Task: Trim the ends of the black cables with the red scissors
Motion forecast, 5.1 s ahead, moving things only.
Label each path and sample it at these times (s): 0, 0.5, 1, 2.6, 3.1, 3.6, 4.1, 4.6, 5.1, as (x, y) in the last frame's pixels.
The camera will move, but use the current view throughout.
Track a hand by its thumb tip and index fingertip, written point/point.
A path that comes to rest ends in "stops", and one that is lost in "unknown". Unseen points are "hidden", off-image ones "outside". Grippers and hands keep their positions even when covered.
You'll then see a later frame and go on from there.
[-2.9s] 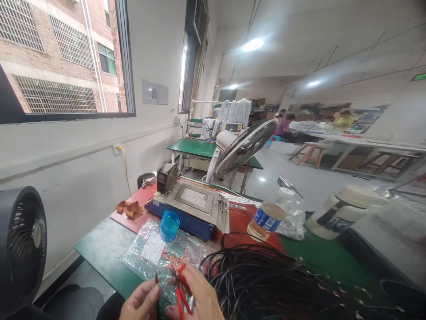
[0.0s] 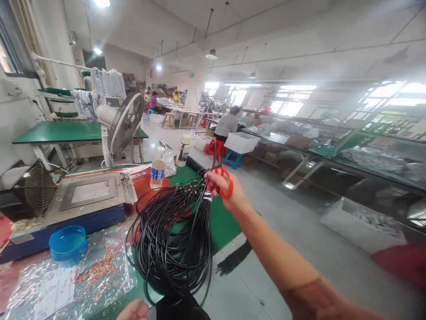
red scissors: (220, 178) (202, 207) (200, 219) (181, 278) (147, 292) (138, 275) (138, 265) (138, 262) (140, 258)
looped bundle of black cables: (173, 236) (178, 233) (187, 234) (195, 230) stops
brown rag: outside outside outside outside outside outside (124, 292) (127, 286) hidden
clear plastic bag with orange scraps: (70, 280) (70, 280) (70, 280) (70, 280) (70, 280) (76, 294) (78, 290) (80, 291) (84, 284)
right hand: (208, 171)/(202, 179) (198, 202)/(201, 204) (199, 218)/(199, 218) (179, 291)/(181, 291) (151, 289)/(147, 291) (132, 282)/(134, 280) (127, 273)/(130, 268) (125, 272)/(130, 264) (124, 267)/(133, 257)

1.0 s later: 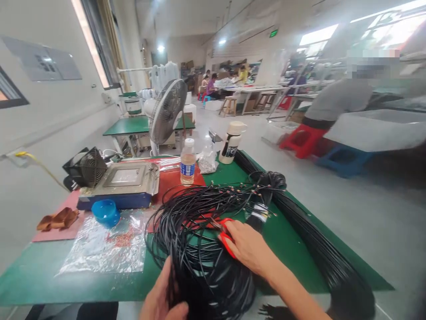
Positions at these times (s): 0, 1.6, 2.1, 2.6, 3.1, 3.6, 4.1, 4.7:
red scissors: (225, 234) (168, 292) (143, 280) (139, 261) (140, 252) (141, 249) (142, 247) (144, 242)
brown rag: (58, 220) (18, 239) outside outside (129, 267) (134, 263) hidden hidden
right hand: (223, 233)/(225, 233) (162, 304)/(164, 306) (147, 279)/(142, 279) (133, 263)/(134, 263) (130, 254)/(134, 251) (129, 252)/(135, 247) (128, 248)/(138, 243) (128, 246)/(140, 240)

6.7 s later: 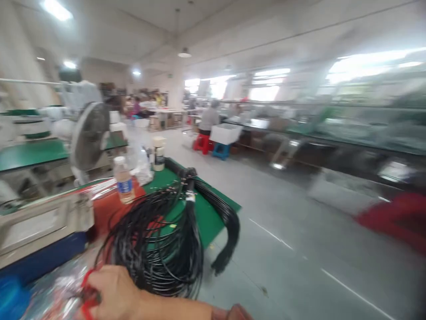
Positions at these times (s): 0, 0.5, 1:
red scissors: (87, 295) (268, 248) (243, 243)
right hand: (80, 319)/(94, 299) (251, 243)/(263, 242) (231, 240)/(238, 234)

